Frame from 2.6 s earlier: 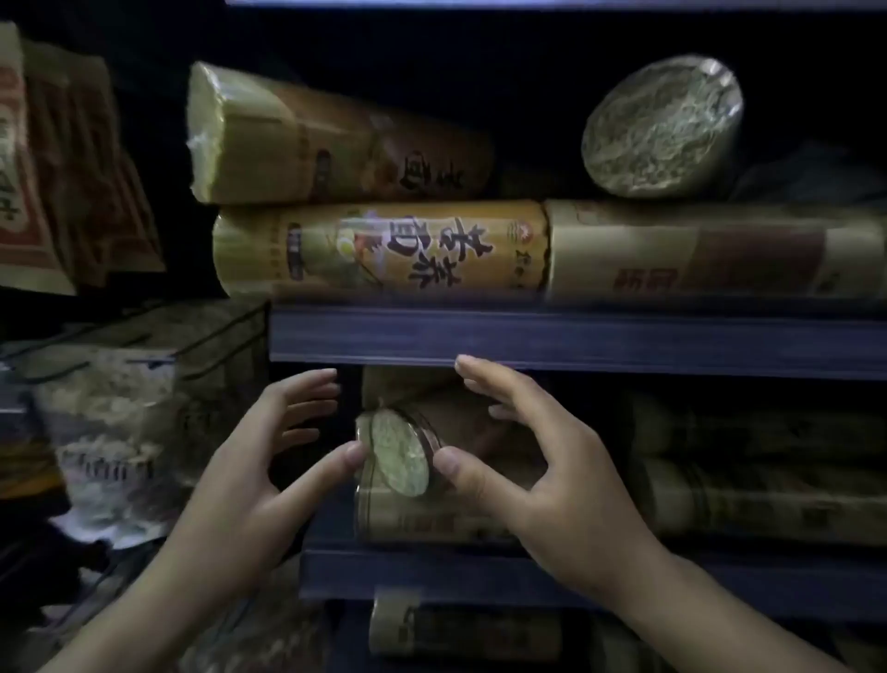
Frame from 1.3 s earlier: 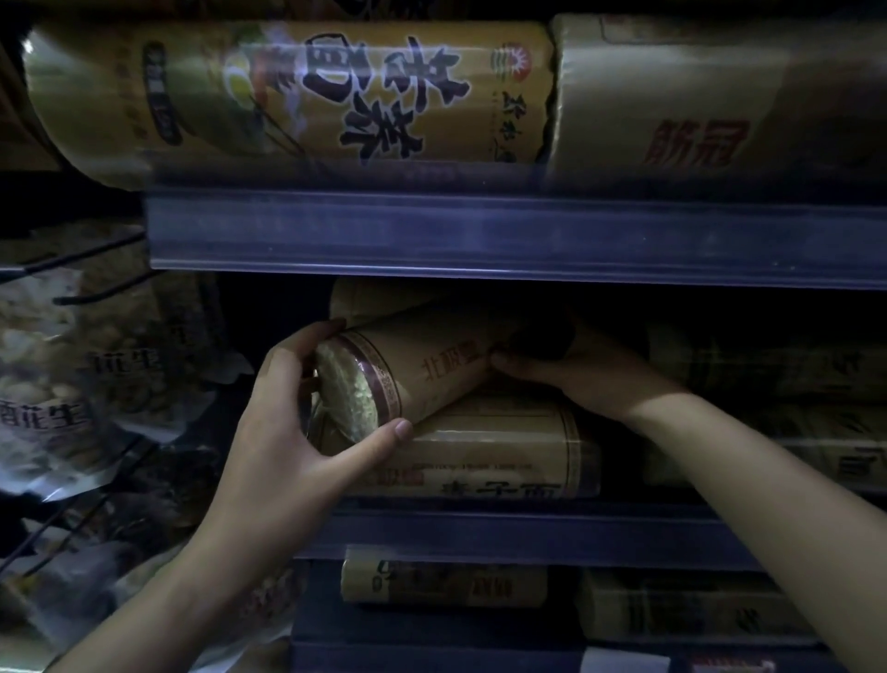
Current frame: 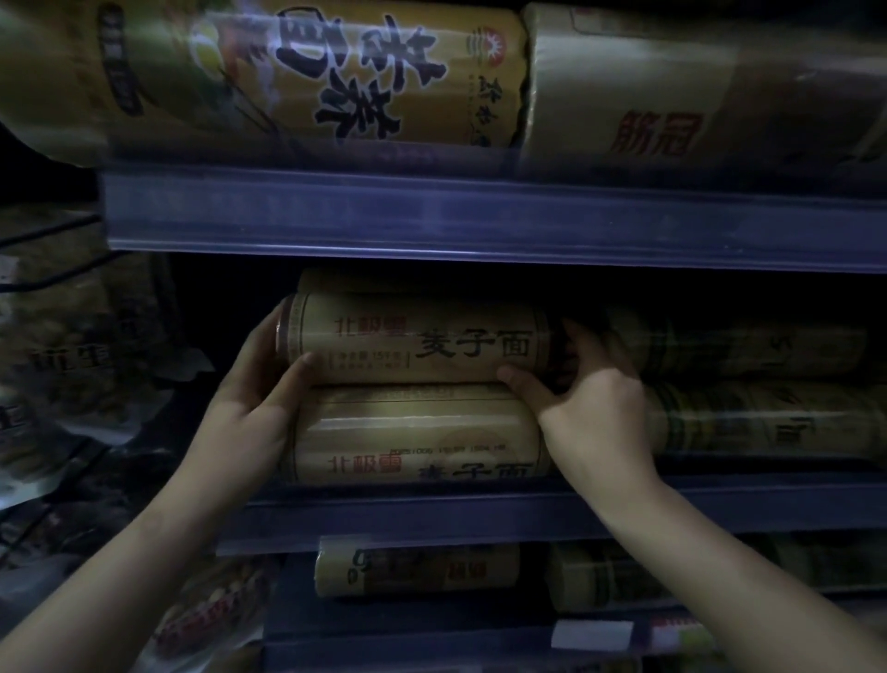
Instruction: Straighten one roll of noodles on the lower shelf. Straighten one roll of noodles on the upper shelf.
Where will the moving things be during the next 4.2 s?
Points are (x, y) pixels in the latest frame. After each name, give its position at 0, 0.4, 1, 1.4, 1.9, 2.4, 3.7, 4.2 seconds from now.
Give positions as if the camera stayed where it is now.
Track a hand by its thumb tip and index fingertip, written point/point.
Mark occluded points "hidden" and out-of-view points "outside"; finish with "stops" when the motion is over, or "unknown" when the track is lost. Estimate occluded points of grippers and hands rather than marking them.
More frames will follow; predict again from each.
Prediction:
tan wheat noodle roll with black lettering: (420, 340) (416, 341) (414, 318) stops
yellow-orange buckwheat noodle roll: outside outside outside outside outside outside (280, 42) (287, 57)
right hand: (503, 365)/(554, 317) (522, 368)/(551, 318) (831, 380)/(842, 348) (825, 381)/(842, 350) (819, 372)/(811, 321) outside/(828, 224) outside outside

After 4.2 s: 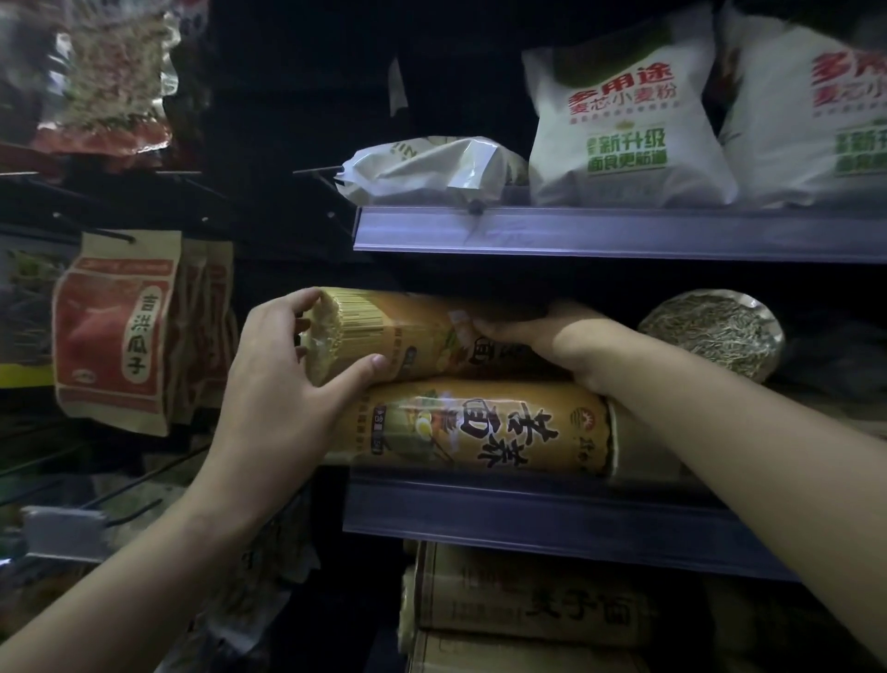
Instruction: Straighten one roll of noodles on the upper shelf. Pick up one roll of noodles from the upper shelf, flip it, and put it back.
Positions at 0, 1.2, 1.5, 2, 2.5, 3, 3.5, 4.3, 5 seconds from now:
yellow-orange buckwheat noodle roll: (423, 336) (453, 336) (457, 338) (460, 345) (459, 344) (458, 344) (463, 344) stops
left hand: (381, 359)/(323, 289) (358, 347)/(345, 308) (362, 347)/(351, 310) (369, 355)/(357, 321) (367, 347)/(360, 317) (364, 339)/(353, 310) (396, 351)/(366, 297) (800, 391)/(714, 271) (738, 396)/(692, 289)
right hand: (467, 321)/(504, 309) (566, 353)/(573, 326) (579, 359)/(574, 334) (553, 361)/(568, 368) (549, 364)/(569, 374) (525, 368)/(554, 375) (548, 378)/(565, 320) (863, 398)/outside (876, 404)/outside

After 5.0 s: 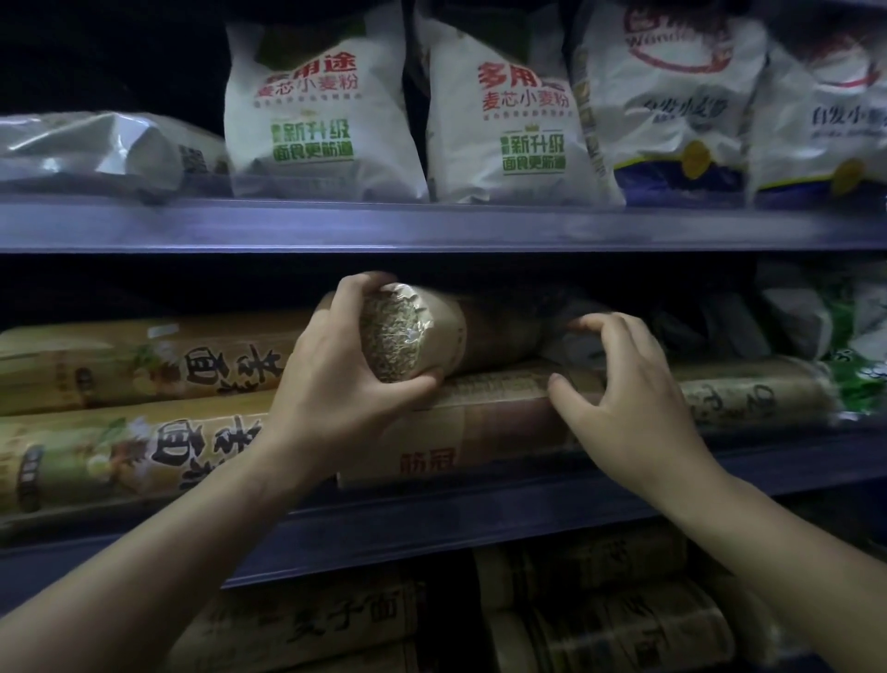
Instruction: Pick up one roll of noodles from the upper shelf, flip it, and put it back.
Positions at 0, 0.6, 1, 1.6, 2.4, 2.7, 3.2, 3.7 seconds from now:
beige noodle roll with maroon band: (446, 330) (443, 334) (444, 334) (457, 336) (472, 330) (475, 331) (486, 329) (511, 314)
left hand: (439, 382)/(398, 282) (437, 387)/(397, 282) (431, 387)/(394, 283) (370, 394)/(359, 287) (382, 360)/(385, 287) (408, 342)/(406, 285) (535, 354)/(523, 270) (552, 362)/(553, 245)
right hand: (553, 373)/(565, 324) (530, 375)/(544, 319) (529, 377)/(543, 318) (570, 336)/(586, 314) (585, 332)/(594, 301) (591, 332)/(600, 297) (600, 339)/(615, 290) (631, 373)/(675, 332)

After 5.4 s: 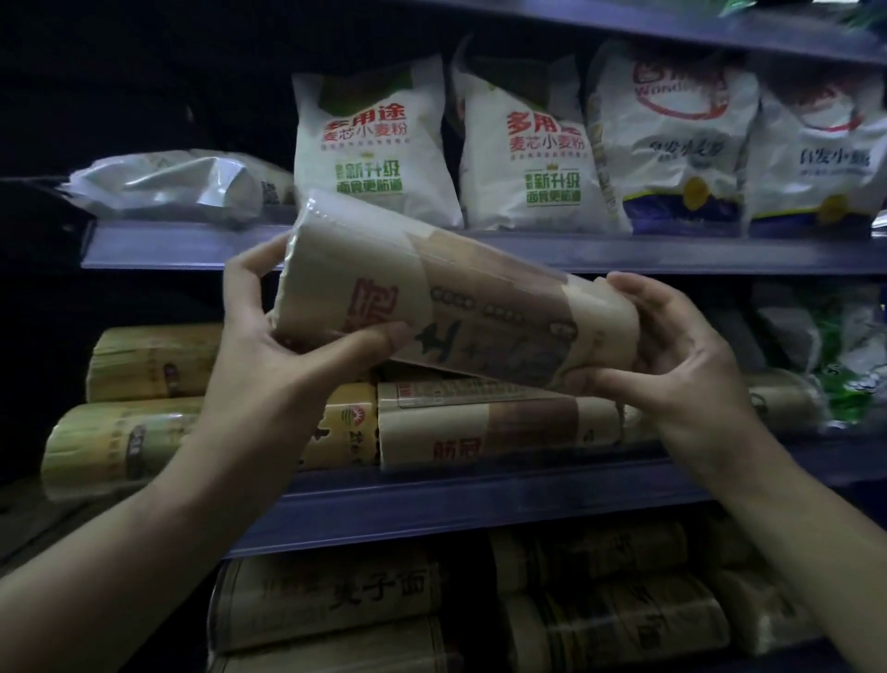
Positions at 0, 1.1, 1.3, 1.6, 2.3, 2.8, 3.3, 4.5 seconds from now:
beige noodle roll with maroon band: (457, 303) (502, 335) (508, 332) (499, 335) (492, 341) (485, 345) stops
left hand: (400, 341)/(317, 236) (443, 346)/(407, 347) (452, 343)/(400, 351) (443, 347)/(410, 336) (432, 346)/(388, 332) (422, 353)/(381, 345) (423, 364)/(394, 307) (404, 360)/(397, 311)
right hand: (587, 387)/(611, 282) (599, 349)/(591, 302) (601, 341)/(590, 304) (585, 335)/(576, 307) (569, 341)/(555, 312) (561, 347)/(548, 319) (558, 348)/(545, 325) (532, 340)/(559, 332)

